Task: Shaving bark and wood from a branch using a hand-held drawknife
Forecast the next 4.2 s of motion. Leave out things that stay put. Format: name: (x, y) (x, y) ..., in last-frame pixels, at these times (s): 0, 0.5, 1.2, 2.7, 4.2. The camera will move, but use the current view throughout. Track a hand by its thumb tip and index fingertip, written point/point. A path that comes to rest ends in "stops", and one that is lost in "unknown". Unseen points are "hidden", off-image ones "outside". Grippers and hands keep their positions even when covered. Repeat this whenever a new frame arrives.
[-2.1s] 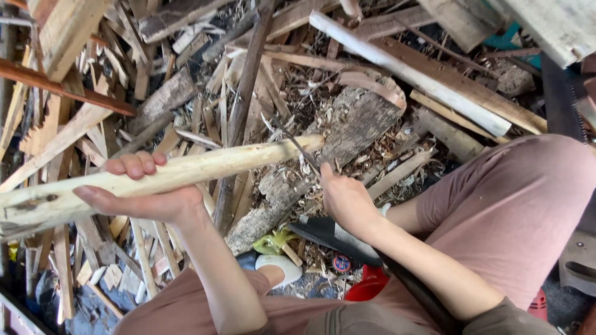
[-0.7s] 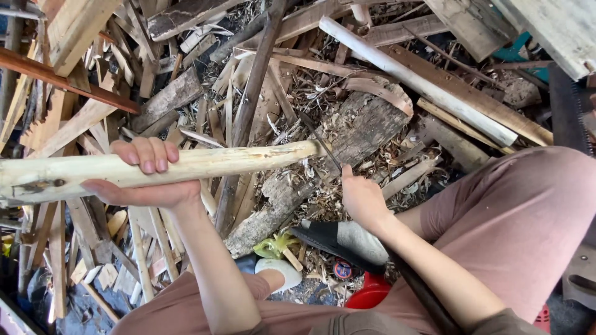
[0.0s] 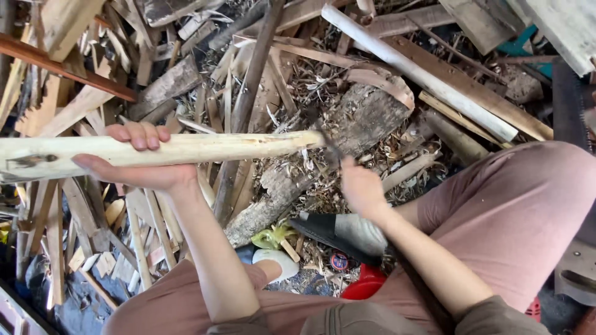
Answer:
pale peeled wooden branch: (166, 151) (166, 147) (164, 114) (165, 116) (155, 163)
long knife with dark handle: (334, 152) (341, 146) (343, 148) (339, 152) (348, 148)
left hand: (77, 169)/(126, 142) (83, 152)/(90, 123) (184, 90)/(111, 99) (166, 98)/(105, 121) (92, 149)/(44, 185)
right hand: (349, 167)/(356, 168) (357, 163)/(361, 155) (361, 173)/(360, 161) (354, 172)/(352, 164) (357, 166)/(360, 171)

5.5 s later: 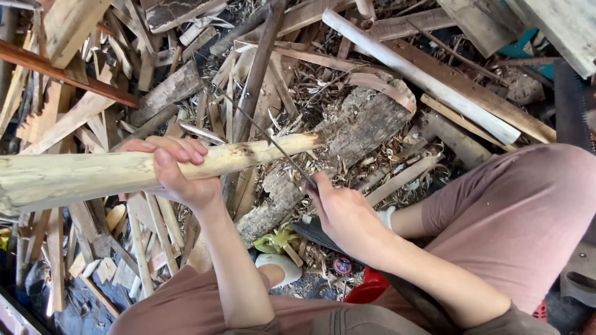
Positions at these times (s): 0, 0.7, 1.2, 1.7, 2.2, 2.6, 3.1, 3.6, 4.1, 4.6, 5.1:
pale peeled wooden branch: (158, 169) (165, 175) (161, 169) (165, 152) (167, 152) (160, 150) (154, 151) (154, 147) (150, 150) (155, 153) (162, 153)
long knife with dark handle: (300, 171) (339, 161) (333, 162) (335, 163) (337, 164) (312, 170) (325, 163) (324, 158) (324, 158) (325, 158) (320, 162)
left hand: (157, 151)/(145, 151) (177, 167)/(172, 161) (168, 158)/(166, 153) (171, 143)/(170, 139) (177, 140)/(175, 137) (165, 139)/(163, 135) (152, 139)/(155, 136) (156, 136)/(159, 133) (150, 137)/(155, 135) (156, 142)/(159, 138) (160, 141)/(161, 139)
right hand: (321, 196)/(314, 184) (349, 184)/(350, 173) (339, 181)/(343, 174) (344, 191)/(345, 177) (342, 180)/(341, 190) (332, 196)/(330, 189) (327, 176)/(338, 182) (340, 182)/(345, 182) (335, 181)/(345, 182) (337, 184)/(348, 187) (343, 196)/(343, 188)

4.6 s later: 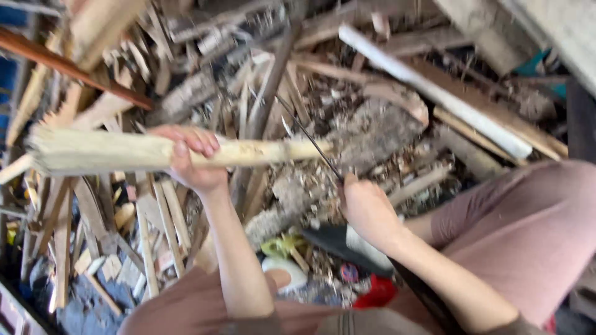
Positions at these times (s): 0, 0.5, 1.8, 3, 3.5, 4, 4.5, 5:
pale peeled wooden branch: (172, 153) (178, 154) (175, 178) (178, 154) (178, 143) (175, 142) (183, 147) (177, 141)
long knife with dark handle: (331, 166) (326, 170) (336, 180) (345, 172) (349, 181) (347, 176) (332, 171) (334, 166)
left hand: (175, 142)/(176, 138) (178, 141)/(179, 139) (179, 180)/(177, 175) (188, 141)/(185, 141) (189, 123)/(183, 126) (188, 122)/(184, 126) (173, 112)/(180, 127) (167, 107)/(163, 119)
right hand: (342, 191)/(352, 196) (347, 203)/(347, 197) (342, 193)/(345, 198) (351, 196)/(356, 202) (348, 197)/(352, 200) (348, 195)/(351, 197) (339, 192)/(348, 192) (340, 181)/(345, 183)

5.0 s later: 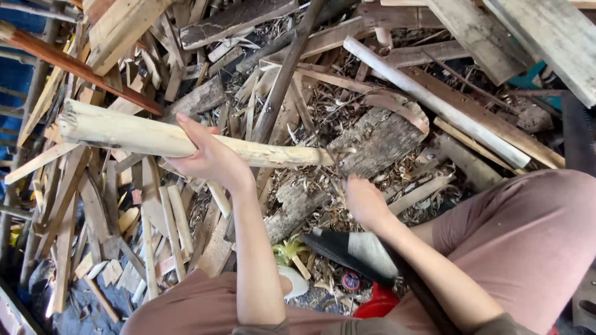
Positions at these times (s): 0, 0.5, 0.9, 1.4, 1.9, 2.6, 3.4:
pale peeled wooden branch: (186, 143) (191, 141) (189, 140) (189, 140) (189, 139) (191, 141) (185, 159)
long knife with dark handle: (340, 171) (348, 175) (313, 177) (336, 170) (327, 176) (348, 181) (336, 183)
left hand: (177, 110)/(172, 122) (186, 116)/(176, 116) (179, 110)/(173, 120) (178, 110)/(170, 119) (184, 106)/(167, 118) (203, 119)/(192, 121) (181, 139)/(166, 136)
right hand: (345, 187)/(351, 188) (356, 199)/(360, 204) (328, 199)/(329, 197) (337, 191)/(343, 193) (332, 196)/(339, 200) (354, 194)/(357, 206) (346, 206)/(349, 208)

